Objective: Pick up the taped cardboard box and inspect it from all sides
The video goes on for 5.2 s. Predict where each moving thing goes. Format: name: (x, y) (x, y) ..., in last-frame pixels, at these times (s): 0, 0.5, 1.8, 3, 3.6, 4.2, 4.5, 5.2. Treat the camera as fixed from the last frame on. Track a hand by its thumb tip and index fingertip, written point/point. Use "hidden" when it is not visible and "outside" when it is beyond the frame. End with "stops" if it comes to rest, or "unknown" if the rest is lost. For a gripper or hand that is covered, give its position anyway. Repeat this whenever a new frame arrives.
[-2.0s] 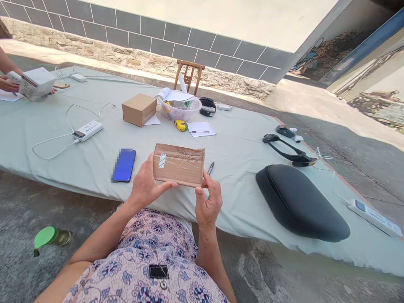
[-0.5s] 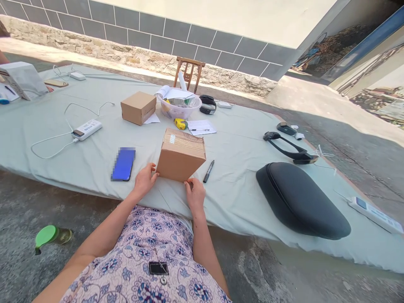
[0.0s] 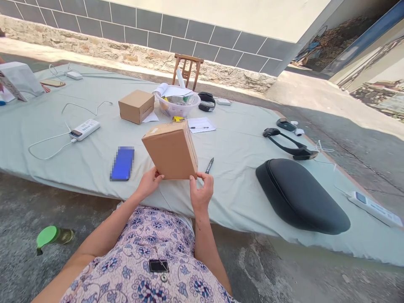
taped brown cardboard box: (171, 151) (171, 160) (169, 156) (167, 158) (172, 157) (181, 160) stops
left hand: (162, 176)/(163, 174) (177, 186)/(171, 193) (176, 178)/(176, 163) (172, 178)/(166, 162) (158, 164)/(151, 151) (170, 171)/(157, 156) (176, 173)/(153, 153) (162, 169)/(157, 158)
right hand: (193, 176)/(195, 175) (195, 169)/(193, 165) (192, 164)/(195, 152) (192, 169)/(188, 168) (191, 173)/(200, 160) (187, 180)/(197, 161) (181, 177)/(195, 161) (194, 176)/(205, 157)

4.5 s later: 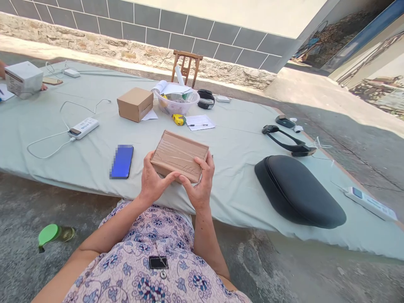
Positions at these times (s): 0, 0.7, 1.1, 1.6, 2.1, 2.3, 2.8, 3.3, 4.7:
taped brown cardboard box: (180, 157) (181, 155) (175, 156) (184, 143) (181, 149) (182, 150) (185, 147) stops
black marker pen: (211, 161) (211, 161) (211, 161) (211, 161) (211, 161) hidden hidden hidden (222, 174)
left hand: (176, 170)/(153, 151) (162, 166)/(157, 155) (167, 168)/(157, 156) (167, 169)/(157, 156) (161, 171)/(159, 162) (165, 160)/(154, 143) (176, 147)/(176, 137) (174, 145)/(176, 139) (176, 154)/(169, 135)
right hand: (181, 174)/(194, 157) (194, 173)/(205, 154) (188, 168)/(191, 163) (187, 169)/(196, 159) (184, 170)/(191, 165) (199, 160)/(210, 149) (205, 145)/(202, 137) (204, 147)/(203, 138) (217, 170)/(217, 164)

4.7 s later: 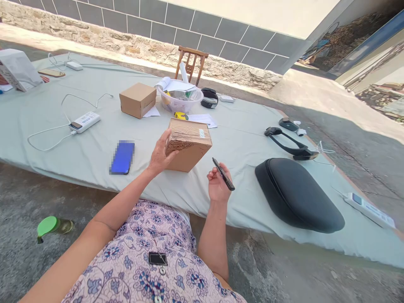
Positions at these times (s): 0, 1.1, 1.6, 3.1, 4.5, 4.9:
black marker pen: (223, 174) (218, 177) (223, 181) (210, 168) stops
smartphone with blue screen: (122, 157) (122, 157) (122, 157) (142, 163) (136, 152) (125, 152)
left hand: (177, 152)/(170, 132) (166, 166)/(166, 163) (148, 155)/(150, 148) (142, 151)/(141, 152) (128, 145)/(125, 145) (117, 144)/(115, 145)
right hand: (217, 170)/(218, 164) (209, 166)/(205, 161) (213, 173)/(216, 166) (204, 175)/(202, 171) (201, 173)/(202, 166) (201, 168)/(215, 159)

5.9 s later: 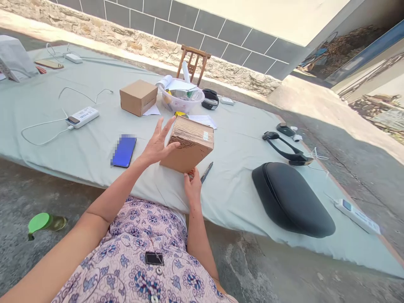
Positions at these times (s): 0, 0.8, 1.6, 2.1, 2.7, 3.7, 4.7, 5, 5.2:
taped brown cardboard box: (188, 145) (176, 154) (176, 155) (176, 148) (178, 152) stops
left hand: (179, 143)/(174, 120) (147, 149)/(151, 145) (165, 152)/(151, 138) (170, 161)/(172, 152) (169, 163)/(175, 157) (160, 155)/(158, 156) (158, 154)/(160, 155) (157, 154)/(157, 152) (161, 155)/(158, 145)
right hand: (186, 174)/(190, 164) (185, 168)/(190, 160) (197, 167)/(192, 164) (172, 176)/(169, 161) (192, 169)/(192, 162) (185, 175)/(190, 167) (178, 179)/(189, 165) (185, 177)/(191, 165) (183, 177)/(189, 164)

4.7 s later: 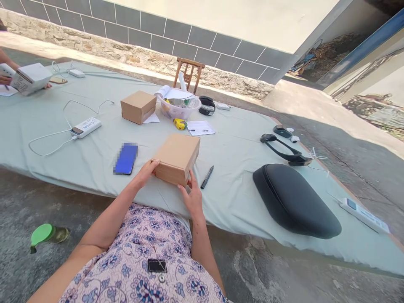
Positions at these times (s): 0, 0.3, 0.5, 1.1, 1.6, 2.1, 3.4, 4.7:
left hand: (159, 160)/(162, 161) (159, 160)/(159, 158) (162, 161)/(160, 151) (162, 163)/(164, 153) (176, 175)/(164, 153) (173, 177)/(167, 156) (174, 170)/(173, 155) (178, 179)/(166, 154)
right hand: (180, 184)/(191, 170) (187, 181)/(192, 169) (185, 182)/(190, 169) (178, 183)/(178, 172) (181, 179)/(187, 166) (180, 167)/(195, 154) (192, 176)/(201, 169) (175, 182)/(182, 170)

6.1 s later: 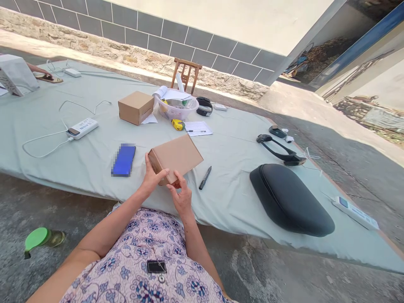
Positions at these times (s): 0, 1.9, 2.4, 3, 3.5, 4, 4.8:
taped brown cardboard box: (175, 158) (186, 172) (180, 164) (180, 164) stops
left hand: (167, 168)/(146, 152) (156, 165)/(162, 153) (157, 161)/(159, 161) (176, 174)/(154, 149) (158, 164)/(152, 151) (151, 168)/(152, 168) (156, 168)/(151, 166)
right hand: (169, 183)/(174, 171) (215, 179)/(218, 175) (194, 182)/(202, 169) (180, 175)/(195, 169) (198, 177)/(202, 168) (191, 183)/(192, 180) (190, 181)/(195, 180)

